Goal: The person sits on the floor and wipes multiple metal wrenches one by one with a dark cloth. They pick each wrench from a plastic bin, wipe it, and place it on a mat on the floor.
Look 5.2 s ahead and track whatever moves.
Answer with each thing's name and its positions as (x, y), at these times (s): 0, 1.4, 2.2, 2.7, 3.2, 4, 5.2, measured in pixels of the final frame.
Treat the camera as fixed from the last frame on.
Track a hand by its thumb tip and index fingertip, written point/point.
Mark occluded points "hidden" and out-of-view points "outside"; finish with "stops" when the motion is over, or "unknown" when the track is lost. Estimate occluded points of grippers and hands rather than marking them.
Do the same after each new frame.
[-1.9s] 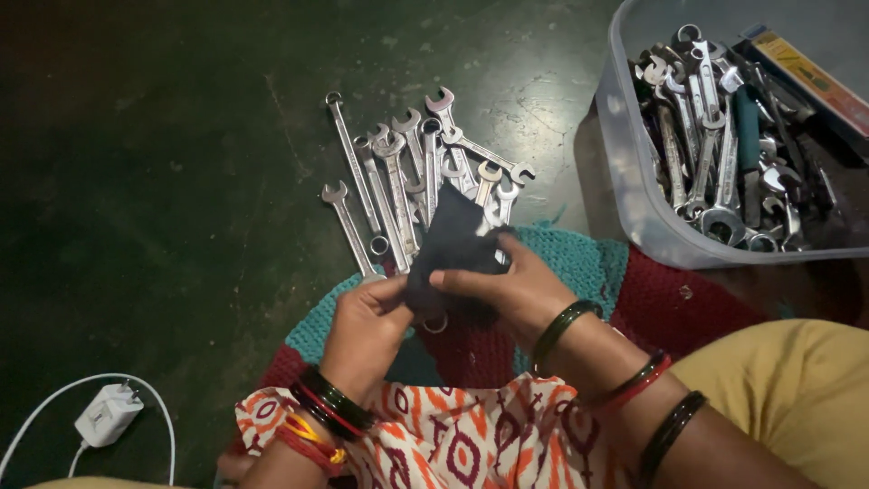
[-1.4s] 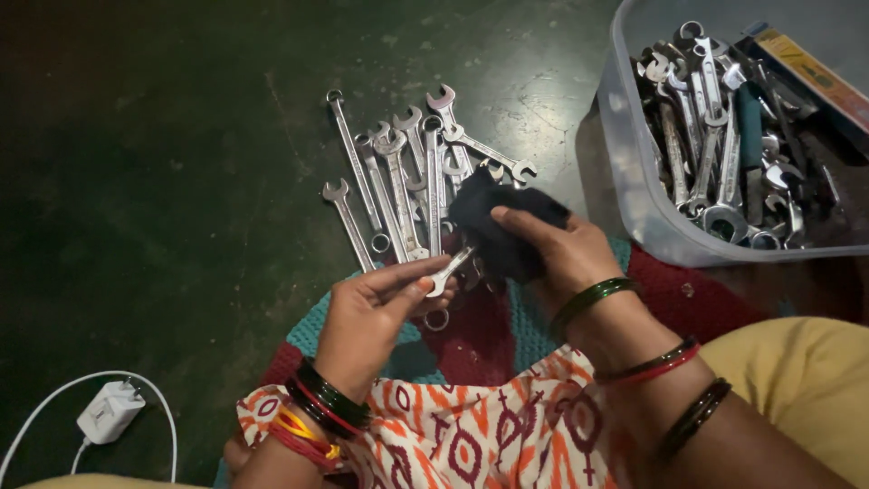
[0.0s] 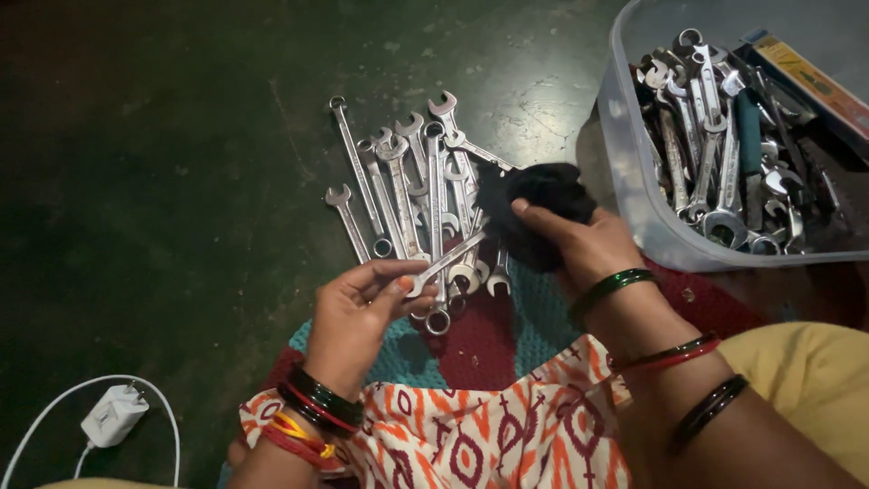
dark cloth: (534, 213) (461, 219) (468, 242) (467, 237) (486, 222) (470, 248) (438, 251)
small open-ended wrench: (449, 257) (428, 279) (446, 285) (438, 275) (436, 283) hidden hidden
left hand: (404, 278)/(420, 266) (408, 283)/(425, 279) (420, 285)/(434, 286) (422, 289)/(429, 275) (419, 301)/(430, 282) (419, 306)/(434, 290) (407, 280)/(408, 271)
right hand: (526, 208)/(526, 203) (489, 282)/(476, 229) (508, 285)/(490, 235) (493, 285)/(486, 247) (512, 265)/(511, 205) (494, 294)/(498, 262) (472, 310)/(432, 257)

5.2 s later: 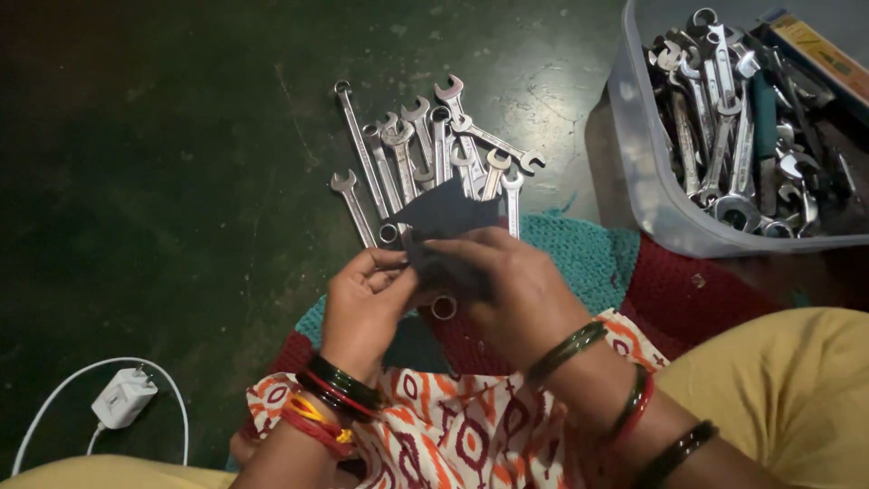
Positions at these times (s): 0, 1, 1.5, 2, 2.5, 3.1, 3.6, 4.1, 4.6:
dark cloth: (445, 238) (544, 219) (537, 230) (520, 231) (521, 248) (540, 239) (571, 208) (570, 211) (606, 192)
small open-ended wrench: hidden (460, 234) (466, 220) hidden hidden hidden (507, 261) (495, 244) (495, 227)
left hand: (413, 268)/(414, 258) (417, 269)/(426, 261) (430, 253)/(438, 243) (467, 249)/(468, 242) (463, 273)/(471, 259) (482, 284)/(490, 266) (471, 280)/(484, 268) (452, 265)/(464, 254) (447, 263)/(456, 253)
right hand: (479, 298)/(440, 244) (570, 230)/(556, 198) (548, 231)/(537, 197) (498, 265)/(522, 214) (508, 284)/(518, 230) (534, 268)/(560, 225) (561, 215)/(550, 204) (546, 220)/(541, 215) (587, 194)/(592, 189)

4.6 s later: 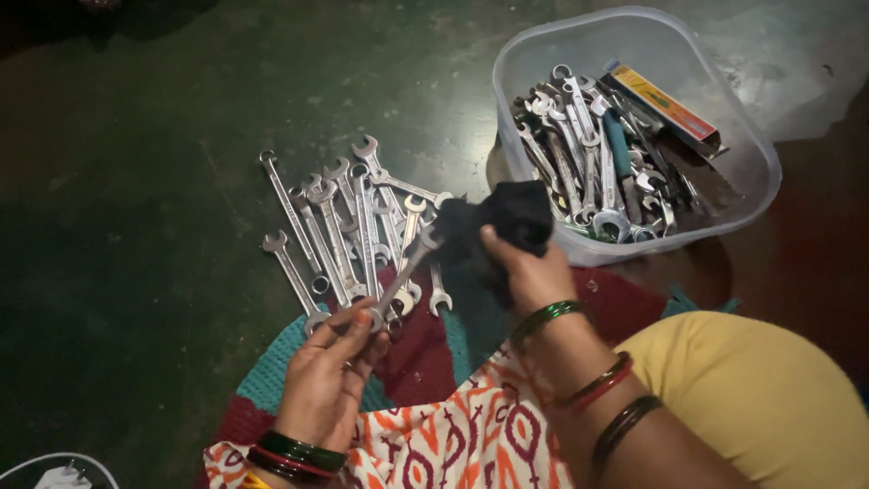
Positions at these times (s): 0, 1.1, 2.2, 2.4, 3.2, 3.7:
dark cloth: (496, 234) (451, 256) (623, 149) (619, 145) (620, 141) (512, 225)
small open-ended wrench: (403, 278) (407, 251) (430, 238) (430, 238) (430, 238) hidden
large steel wrench: (607, 183) (607, 183) hidden hidden (565, 187) (391, 322)
left hand: (360, 320)/(371, 309) (391, 304)/(386, 292) (590, 182)/(582, 179) (596, 175)/(576, 178) (577, 123)/(588, 148) (381, 270)/(404, 292)
right hand: (478, 238)/(485, 232) (461, 268)/(453, 227) (637, 170)/(639, 158) (628, 171)/(633, 157) (651, 128)/(658, 136) (566, 178)/(555, 166)

